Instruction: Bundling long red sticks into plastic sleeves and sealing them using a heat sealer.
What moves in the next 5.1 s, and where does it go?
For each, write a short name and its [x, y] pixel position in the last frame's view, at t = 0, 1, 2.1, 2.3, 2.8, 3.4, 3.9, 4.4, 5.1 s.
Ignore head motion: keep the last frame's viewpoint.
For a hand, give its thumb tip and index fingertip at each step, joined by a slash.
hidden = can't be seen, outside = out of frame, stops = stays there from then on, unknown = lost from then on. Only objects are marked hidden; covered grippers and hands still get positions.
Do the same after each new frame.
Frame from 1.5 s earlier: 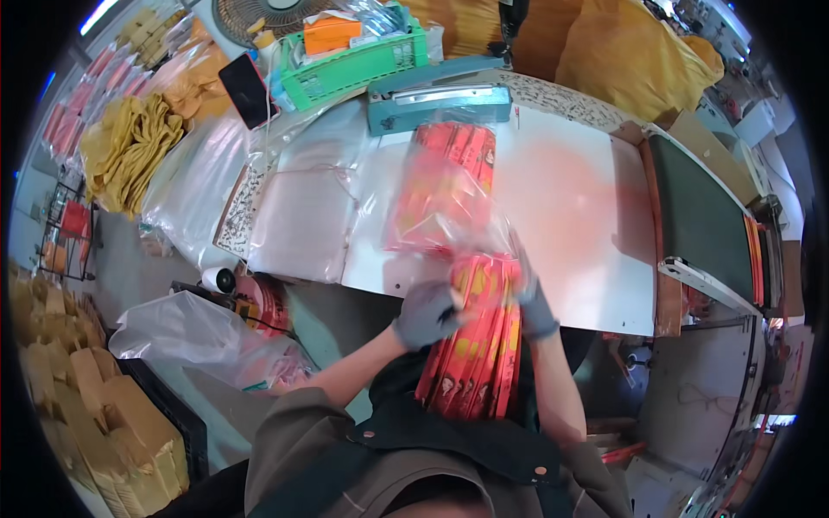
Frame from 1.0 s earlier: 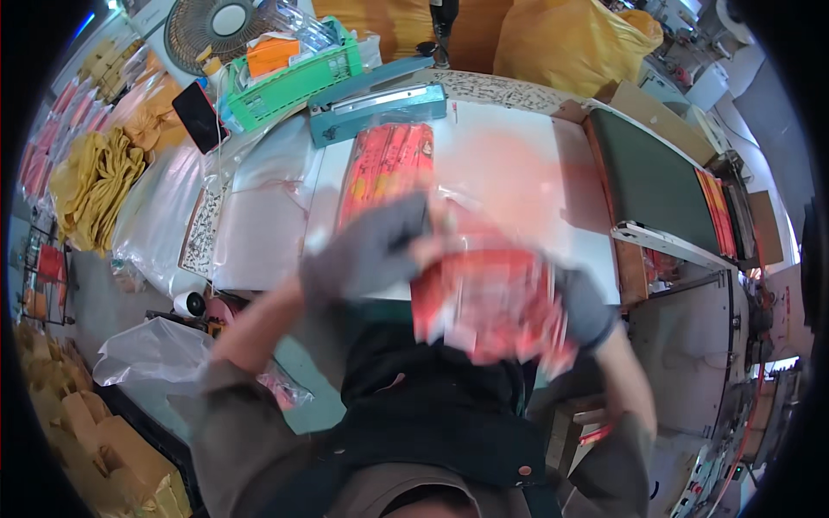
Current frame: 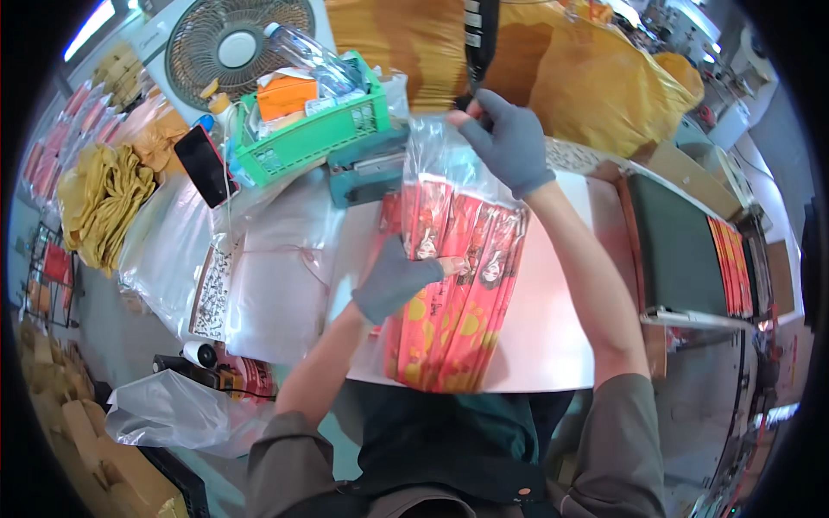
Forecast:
bundle of red stick packets: [456, 287] [447, 238] [177, 340] [130, 380] [230, 449] hidden hidden hidden hidden
clear plastic sleeve: [456, 259] [443, 230] [169, 328] [125, 374] [230, 449] hidden hidden hidden hidden
sealed pack of red sticks: [390, 227] [390, 227] [198, 337] [128, 363] [211, 456] hidden hidden hidden hidden
bundle of red stick packets: [729, 267] [729, 267] [729, 267] [729, 267] [729, 267] [729, 267] [729, 267] [685, 254] [655, 256]
large clear plastic bag: [181, 414] [181, 414] [186, 419] [213, 442] [189, 456] [162, 429] [194, 444] stops
teal heat sealer arm: [376, 145] [392, 149] [405, 138] stops
left hand: [460, 269]/[459, 237] [411, 186]/[418, 189] [127, 431]/[120, 416] [127, 420]/[117, 399] [142, 478]/[119, 455] [109, 444]/[96, 437] outside [570, 352]/[578, 308] [565, 259]/[564, 231]
right hand: [445, 131]/[472, 105] [459, 128]/[463, 115] [165, 281]/[165, 285] [140, 380]/[135, 348] [238, 449]/[232, 440] [184, 397]/[177, 394] [582, 284]/[568, 264] [716, 260]/[727, 256] [722, 267]/[724, 273]

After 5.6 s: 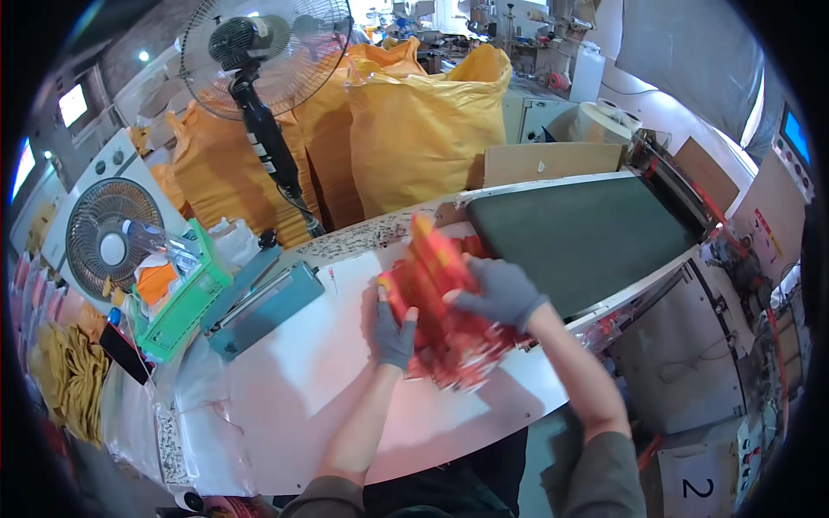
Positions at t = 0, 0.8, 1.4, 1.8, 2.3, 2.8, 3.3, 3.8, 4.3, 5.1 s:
bundle of red stick packets: [443, 304] [414, 459] [330, 443] [374, 517] [365, 515] [368, 508] [375, 502] [346, 482] [252, 482] [288, 359]
clear plastic sleeve: hidden hidden hidden hidden [223, 433] [263, 441] [296, 427] [333, 463] [251, 477] [285, 352]
left hand: [409, 310]/[381, 288] [411, 484]/[405, 453] [379, 472]/[323, 386] [382, 477]/[364, 432] [214, 454]/[209, 453] [279, 454]/[282, 452] [357, 481]/[340, 484] [290, 500]/[289, 499] [241, 428]/[228, 427] [269, 334]/[278, 325]
right hand: [454, 298]/[474, 268] [427, 483]/[425, 429] [358, 492]/[365, 350] [359, 468]/[339, 448] [328, 457]/[320, 459] [329, 451]/[326, 450] [379, 456]/[371, 412] [432, 473]/[411, 442] [282, 437]/[279, 402] [259, 244]/[266, 212]

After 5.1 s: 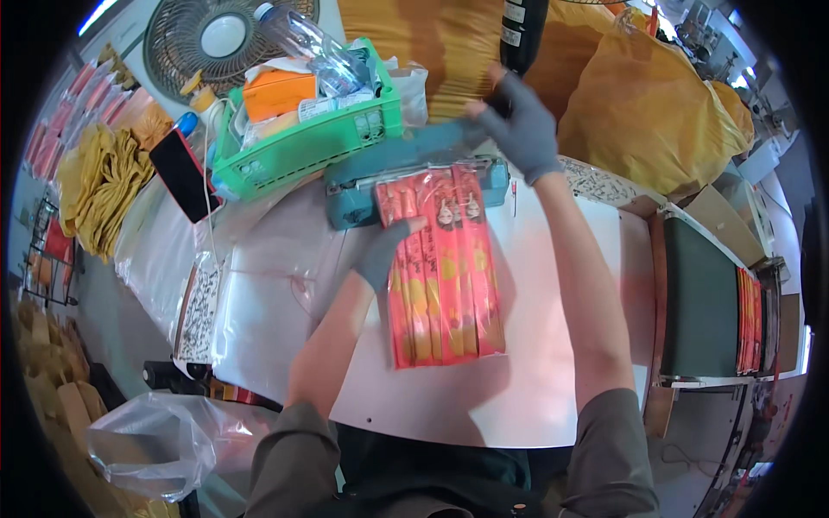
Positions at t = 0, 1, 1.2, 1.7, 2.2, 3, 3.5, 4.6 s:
bundle of red stick packets: [440, 269] [392, 283] [381, 282] [395, 309] stops
clear plastic sleeve: [440, 259] [396, 276] [385, 279] [398, 307] stops
teal heat sealer arm: [408, 150] [431, 154] stops
red paper chopstick wrappers: hidden [602, 517] [602, 517] [602, 517] outside [588, 508] [613, 485] [560, 464]
single red stick packet: hidden hidden hidden hidden outside outside [642, 501] [645, 410]
left hand: [425, 227]/[431, 216] [353, 262]/[358, 249] [350, 258]/[337, 234] [533, 345]/[547, 320] [516, 368]/[532, 352] [552, 465]/[563, 461] [558, 497]/[574, 466] [490, 474]/[493, 475]
right hand: [472, 114]/[497, 83] [506, 276]/[514, 248] [573, 370]/[575, 358] [609, 431]/[610, 423] [564, 513]/outside outside [574, 489]/[570, 481] [596, 446]/[581, 440]

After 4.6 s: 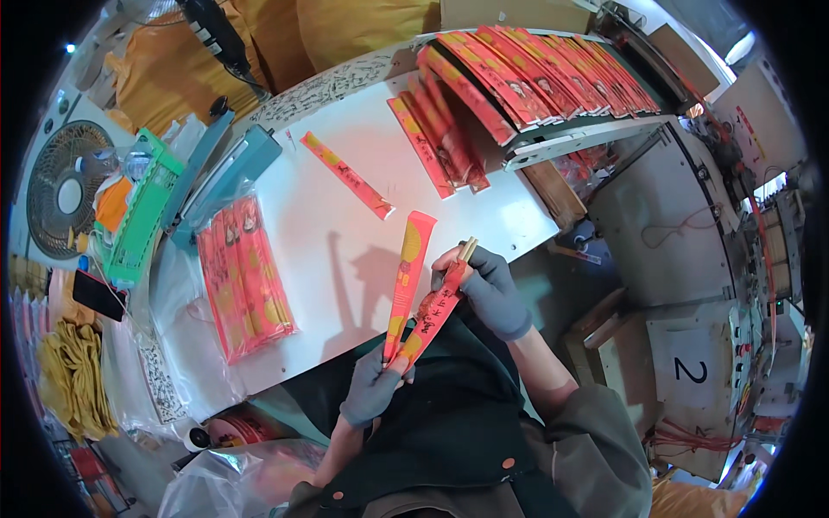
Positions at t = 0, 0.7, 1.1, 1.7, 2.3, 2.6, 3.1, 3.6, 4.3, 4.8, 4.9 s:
red paper chopstick wrappers: [417, 300] [441, 320] [429, 331] [454, 310] [397, 213] [472, 199] [370, 243] [391, 232] [378, 211] [256, 75] outside
bamboo chopsticks: [466, 250] [491, 229] [437, 246] [481, 247] [496, 230] [492, 257] [470, 226] [460, 280] [738, 273] hidden hidden
left hand: [401, 358]/[411, 358] [389, 371]/[406, 398] [400, 375]/[411, 403] [415, 348]/[425, 366] [395, 259]/[408, 254] [457, 281]/[459, 280] [385, 279]/[392, 297] [418, 308]/[419, 300] [411, 256]/[411, 261] [401, 30]/[387, 26] outside
right hand: [454, 261]/[435, 267] [469, 232]/[461, 252] [417, 307]/[405, 300] [466, 247]/[457, 248] [550, 159]/[535, 165] [518, 172]/[509, 185] [514, 221]/[503, 209] [501, 228]/[487, 207] [752, 301]/[750, 297] [728, 304]/[734, 291] [733, 294]/[741, 285]

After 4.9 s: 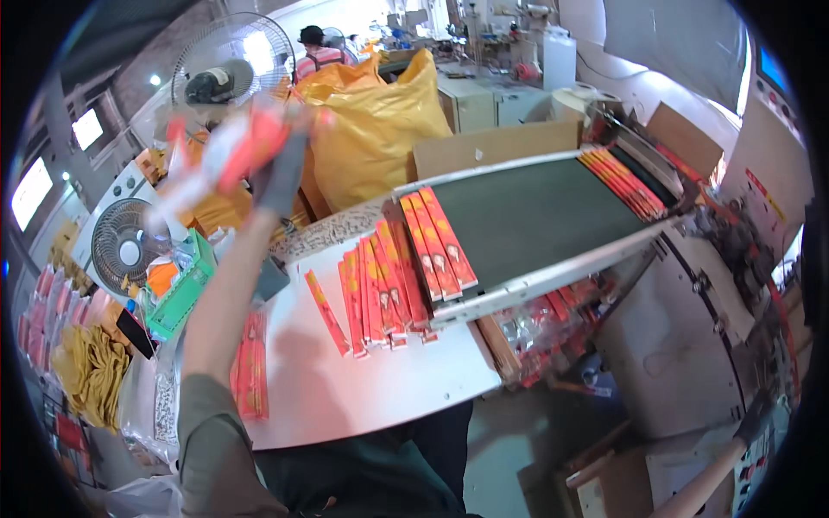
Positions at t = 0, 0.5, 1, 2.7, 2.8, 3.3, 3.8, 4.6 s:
bundle of red stick packets: [399, 272] [399, 272] [394, 294] [316, 471] [306, 471] [311, 467] [318, 465] [321, 466]
clear plastic sleeve: hidden hidden hidden hidden hidden [203, 413] [220, 399] [212, 407]
red paper chopstick wrappers: [233, 153] [309, 85] [309, 85] hidden hidden hidden hidden hidden
single red stick packet: [326, 312] [326, 312] [348, 302] hidden hidden hidden hidden hidden
left hand: [319, 112]/[312, 112] [314, 249]/[312, 240] [338, 284]/[331, 274] [278, 433]/[284, 406] [259, 437]/[261, 411] [186, 418]/[187, 420] [212, 412]/[214, 410] [254, 419]/[254, 416]
right hand: [750, 397]/[761, 382] [559, 251]/[552, 233] [392, 265]/[427, 247] [265, 424]/[264, 420] [257, 426]/[257, 426] [261, 420]/[261, 421] [269, 413]/[271, 412] [273, 412]/[272, 409]

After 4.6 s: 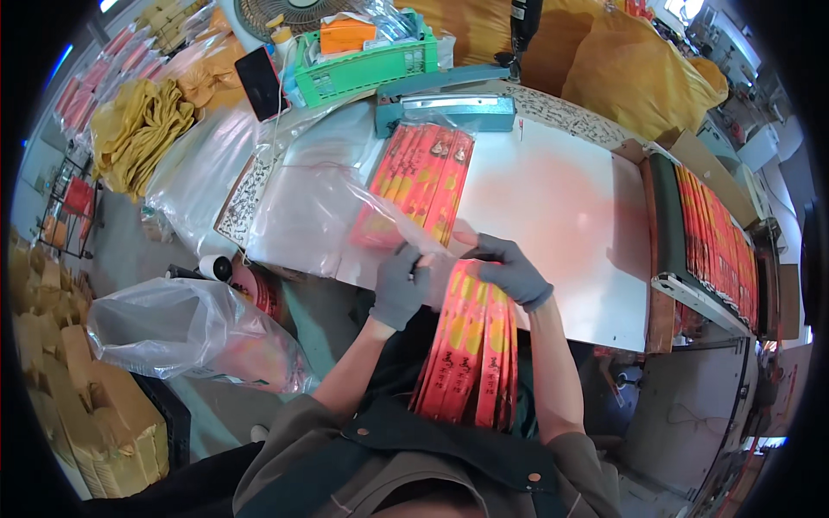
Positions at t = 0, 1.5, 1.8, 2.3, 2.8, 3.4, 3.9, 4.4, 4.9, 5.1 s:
bundle of red stick packets: [417, 185] [417, 185] [417, 185] [417, 185] [417, 185] [404, 219] [290, 279] [121, 310] [207, 338] hidden
clear plastic sleeve: [420, 180] [420, 180] [420, 180] [420, 180] [420, 180] [407, 221] [298, 270] [114, 298] [209, 338] hidden
bundle of red stick packets: [469, 346] [572, 213] [555, 245] [466, 204] [453, 168] [435, 201] [326, 255] [121, 305] [206, 339] hidden
clear plastic sleeve: [369, 220] [585, 201] [556, 241] [468, 187] [452, 162] [435, 192] [319, 237] [107, 294] [206, 339] hidden
large clear plastic bag: [197, 333] [197, 333] [197, 333] [197, 333] [197, 333] [197, 333] [197, 333] [200, 354] [175, 336] [182, 324]
teal heat sealer arm: [443, 80] [443, 80] [443, 80] [449, 81] [435, 95] [445, 81] stops
left hand: [424, 260]/[423, 256] [564, 137]/[537, 127] [535, 200]/[553, 180] [466, 158]/[472, 159] [435, 132]/[439, 127] [413, 164]/[391, 150] [260, 215]/[262, 211] [107, 340]/[101, 326] [101, 329]/[89, 317] [102, 286]/[83, 270]
right hand: [470, 268]/[465, 262] [674, 214]/[680, 205] [549, 226]/[554, 184] [497, 70]/[520, 46] [491, 78]/[499, 80] [466, 172]/[477, 143] [362, 209]/[343, 208] [146, 325]/[143, 279] [217, 339]/[219, 333] [245, 253]/[241, 245]

